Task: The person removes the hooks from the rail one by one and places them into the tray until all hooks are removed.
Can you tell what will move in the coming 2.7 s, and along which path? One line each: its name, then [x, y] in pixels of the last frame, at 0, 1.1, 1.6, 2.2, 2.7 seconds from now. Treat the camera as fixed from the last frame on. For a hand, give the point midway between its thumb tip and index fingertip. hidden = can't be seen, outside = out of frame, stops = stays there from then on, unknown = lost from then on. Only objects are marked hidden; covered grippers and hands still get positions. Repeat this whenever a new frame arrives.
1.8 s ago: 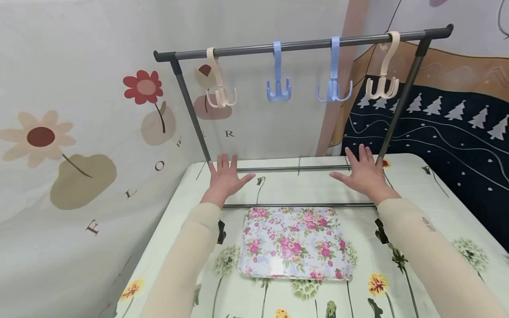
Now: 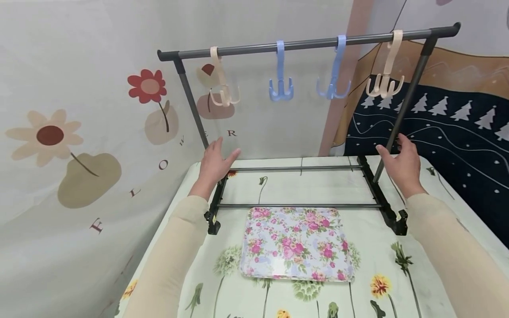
left hand: [222, 143] [218, 132] [203, 104] [205, 72] [210, 68]

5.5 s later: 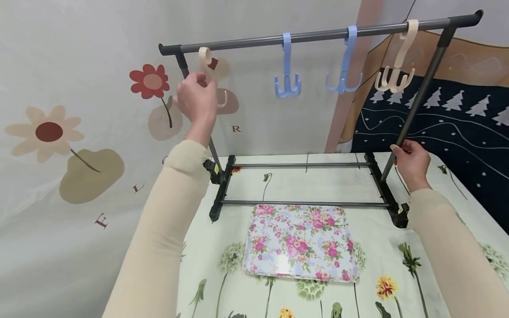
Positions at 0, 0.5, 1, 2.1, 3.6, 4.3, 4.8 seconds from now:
beige plastic multi-prong hook: [210, 80] [218, 103] [250, 138] [297, 171] [324, 212] stops
left hand: [201, 75] [212, 101] [244, 134] [292, 168] [320, 207] [311, 197] [298, 177]

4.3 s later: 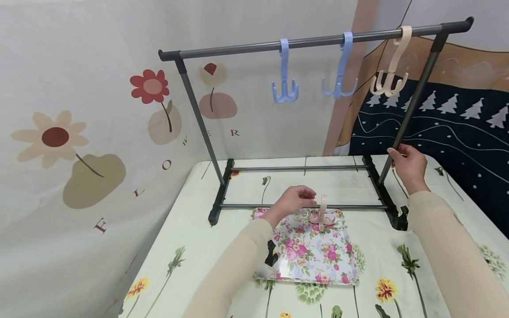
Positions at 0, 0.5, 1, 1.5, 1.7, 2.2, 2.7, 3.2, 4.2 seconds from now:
left hand: [309, 200] [297, 180] [277, 150] [260, 128] [258, 117] [256, 95] [263, 77] [275, 64] [278, 69]

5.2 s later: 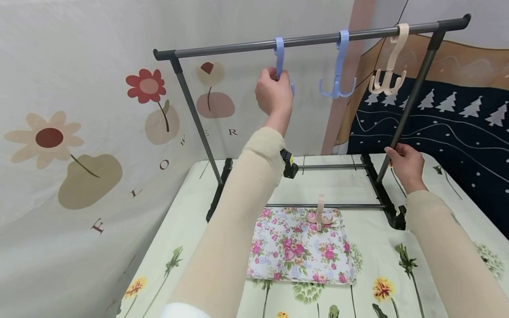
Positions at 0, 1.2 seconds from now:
blue plastic multi-prong hook: [280, 71] [274, 56]
left hand: [274, 70] [271, 57]

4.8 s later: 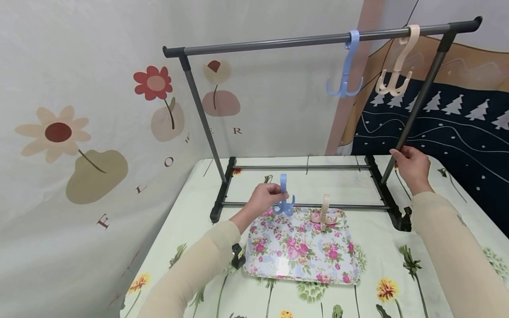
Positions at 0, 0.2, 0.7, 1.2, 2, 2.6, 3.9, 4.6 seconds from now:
blue plastic multi-prong hook: [284, 196] [285, 200] [286, 205] [287, 208] stops
left hand: [281, 196] [282, 200] [282, 205] [284, 208] [276, 203] [262, 185] [211, 155] [203, 143]

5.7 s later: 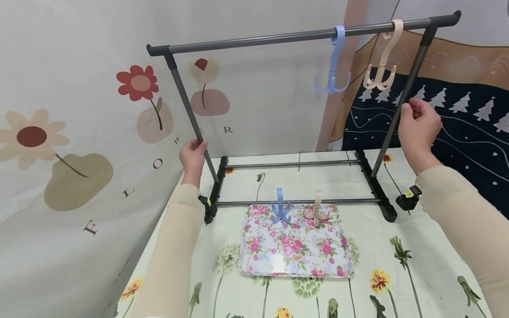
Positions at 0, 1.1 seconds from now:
right hand: [402, 100] [382, 48]

